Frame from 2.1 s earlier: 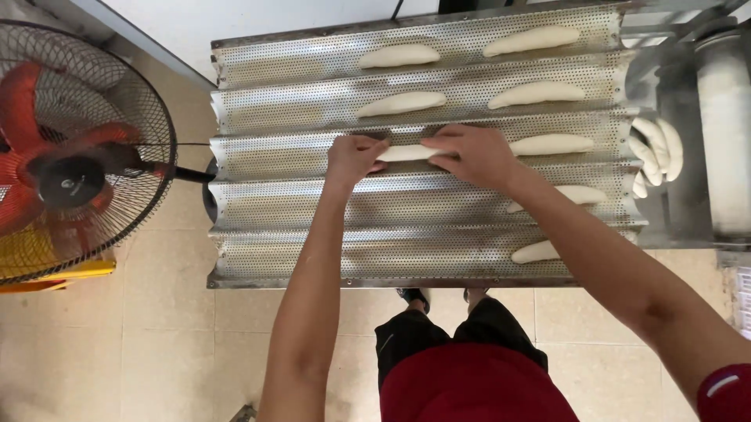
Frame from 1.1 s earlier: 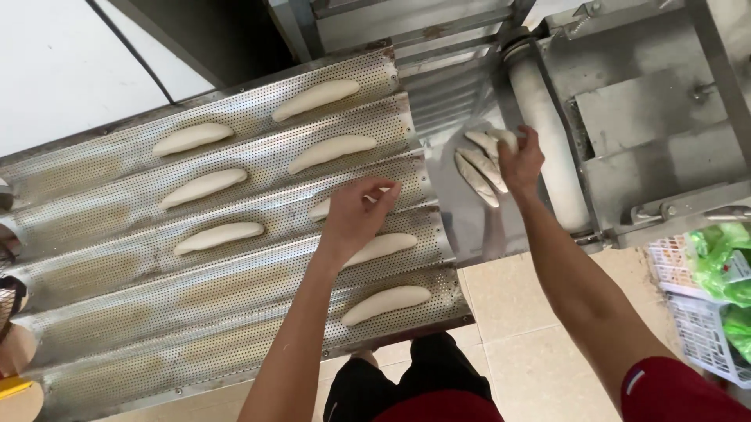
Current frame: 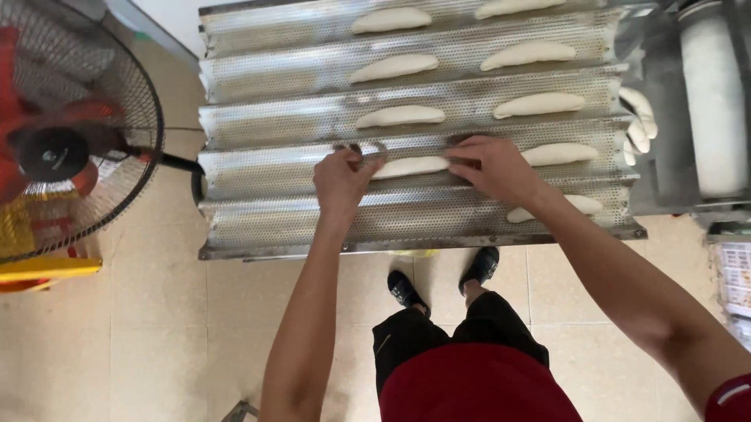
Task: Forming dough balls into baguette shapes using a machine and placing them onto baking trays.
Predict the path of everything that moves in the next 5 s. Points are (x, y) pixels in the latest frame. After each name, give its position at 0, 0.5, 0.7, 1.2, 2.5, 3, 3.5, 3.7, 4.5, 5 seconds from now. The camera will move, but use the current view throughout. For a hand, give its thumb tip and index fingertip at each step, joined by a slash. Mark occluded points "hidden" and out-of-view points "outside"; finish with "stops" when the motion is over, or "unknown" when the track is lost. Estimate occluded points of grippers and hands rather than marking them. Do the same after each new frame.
shaped dough log: hidden (636, 106) (627, 107) (698, 73) (407, 216) stops
shaped dough log: hidden (630, 127) (630, 127) (630, 127) (630, 127) (648, 111) (564, 45) (410, 61) (252, 40) (252, 40)
left hand: (381, 162)/(361, 166) (565, 90)/(554, 91) (597, 99)/(587, 97) (633, 101)/(616, 100) (497, 135)/(491, 132) (604, 89)/(590, 93) (538, 33)/(534, 39) (386, 47)/(394, 57) (232, 9)/(214, 13) (546, 33)/(545, 34)
right hand: (454, 167)/(447, 148) (657, 107)/(660, 103) (628, 119)/(638, 119) (704, 80)/(710, 61) (658, 109)/(658, 99) (663, 114)/(645, 113) (596, 33)/(566, 49) (426, 63)/(421, 53) (354, 4)/outside (643, 111)/(647, 105)

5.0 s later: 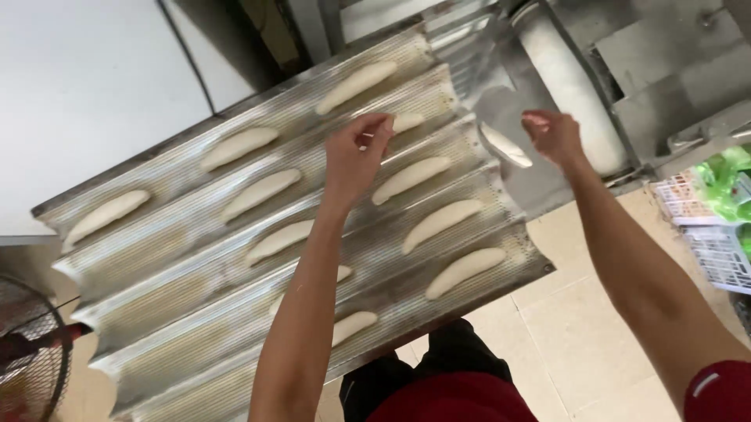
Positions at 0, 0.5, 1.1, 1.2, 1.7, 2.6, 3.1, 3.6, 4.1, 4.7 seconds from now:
shaped dough log: (505, 145) (512, 113) (247, 215) (186, 247) (117, 269) hidden hidden hidden hidden hidden
left hand: (388, 125)/(389, 120) (452, 126)/(448, 120) (216, 218)/(233, 208) (160, 244)/(178, 232) (98, 275)/(99, 270) outside outside outside outside outside
right hand: (519, 123)/(521, 114) (508, 121)/(509, 112) (266, 219)/(255, 198) (205, 246)/(194, 229) (151, 256)/(130, 251) outside outside outside outside outside

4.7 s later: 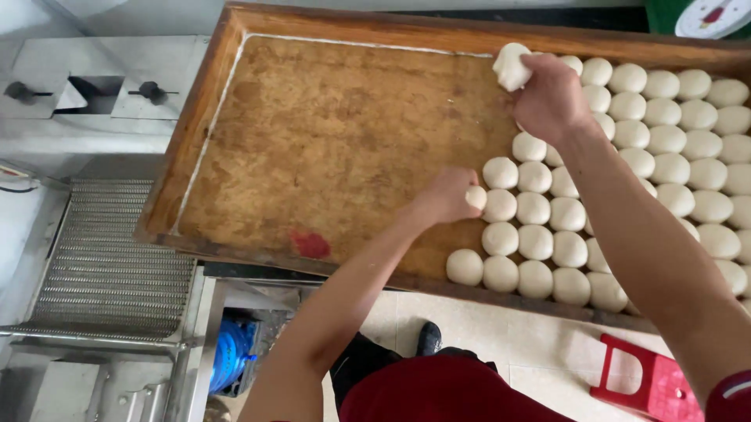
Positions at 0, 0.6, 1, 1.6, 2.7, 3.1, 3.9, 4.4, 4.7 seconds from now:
round dough ball: (512, 66) (129, 77) (85, 104) hidden hidden hidden hidden hidden hidden
round dough ball: (474, 197) (124, 115) (88, 139) (90, 108) hidden hidden hidden hidden hidden
round dough ball: (304, 194) (110, 153) (94, 167) (124, 135) hidden hidden hidden hidden hidden
round dough ball: (500, 173) (500, 173) (500, 173) (500, 173) (500, 173) (500, 173) (533, 116) (325, 76) (121, 92)
round dough ball: (499, 205) hidden hidden hidden hidden (489, 190) (355, 164) (258, 145) (79, 159)
round dough ball: (500, 238) (500, 238) (500, 238) (500, 238) (500, 238) (500, 238) (495, 226) (297, 118) (88, 123)
left hand: (480, 207)/(475, 189) (110, 123)/(109, 101) (59, 141)/(88, 135) (81, 136)/(114, 113) (377, 156)/(389, 146) (502, 199)/(478, 180) (511, 233)/(487, 219) (285, 125)/(290, 105) (63, 120)/(90, 118)
right hand: (513, 71)/(490, 63) (126, 81)/(123, 57) (77, 90)/(77, 79) (71, 88)/(76, 80) (370, 68)/(377, 58) (516, 167)/(520, 147) (524, 113)/(528, 86) (300, 62)/(306, 61) (90, 96)/(85, 77)

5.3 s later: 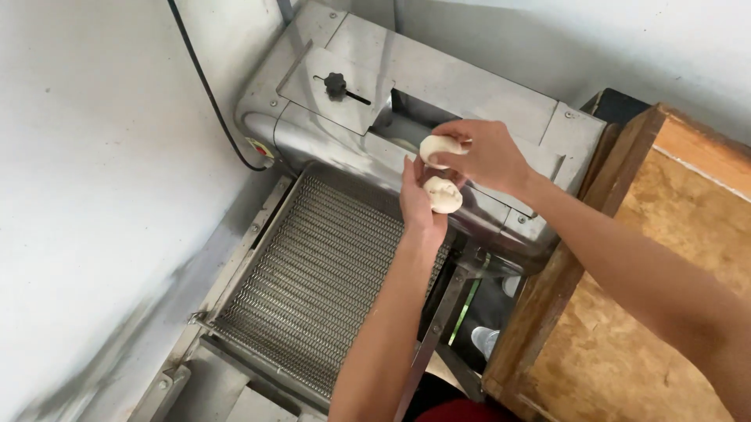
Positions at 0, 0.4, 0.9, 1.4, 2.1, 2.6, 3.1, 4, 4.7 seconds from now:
round dough ball: (442, 195) (433, 169) (403, 144) hidden hidden hidden hidden hidden hidden
round dough ball: (440, 150) (404, 139) hidden hidden hidden hidden hidden hidden hidden
left hand: (405, 160)/(432, 151) (385, 165)/(422, 147) (370, 213)/(398, 190) (264, 399)/(284, 373) outside outside outside outside outside
right hand: (431, 158)/(431, 133) (437, 139)/(431, 126) (455, 105)/(454, 89) (439, 338)/(424, 316) outside outside outside outside outside

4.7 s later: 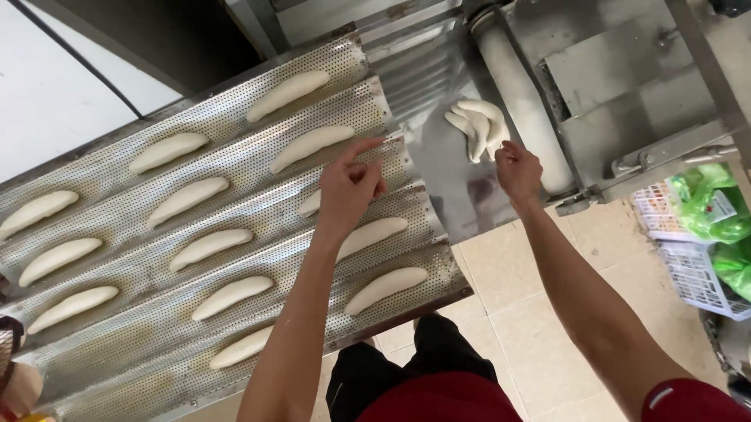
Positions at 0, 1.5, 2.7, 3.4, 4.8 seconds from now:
shaped dough log: (493, 121) (26, 407) (87, 363) hidden hidden
shaped dough log: hidden hidden (472, 106) (130, 404) hidden
left hand: (380, 162)/(383, 139) (72, 356)/(64, 357) (383, 184)/(385, 172) (115, 388)/(131, 375) outside
right hand: (497, 150)/(504, 142) (103, 371)/(84, 366) (467, 115)/(476, 101) outside/(128, 402) outside

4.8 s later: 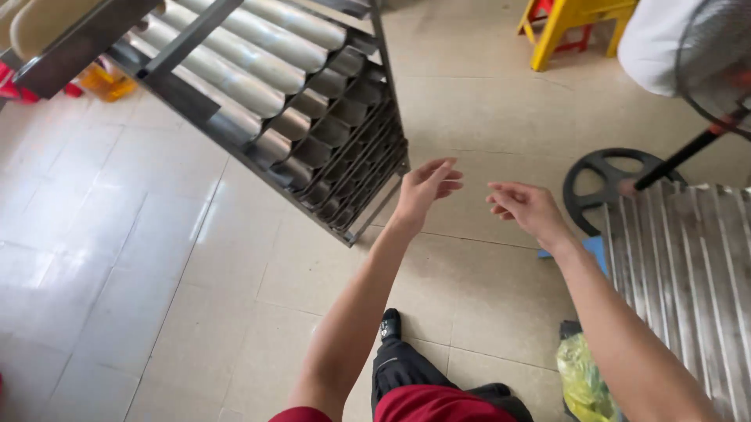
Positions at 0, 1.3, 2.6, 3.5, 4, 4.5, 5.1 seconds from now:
perforated metal baguette tray: (241, 64) (376, 153) outside stops
left hand: (446, 165)/(455, 162) (282, 172)/(297, 181) outside outside outside outside outside
right hand: (497, 194)/(490, 186) (526, 231)/(513, 230) outside outside outside outside outside

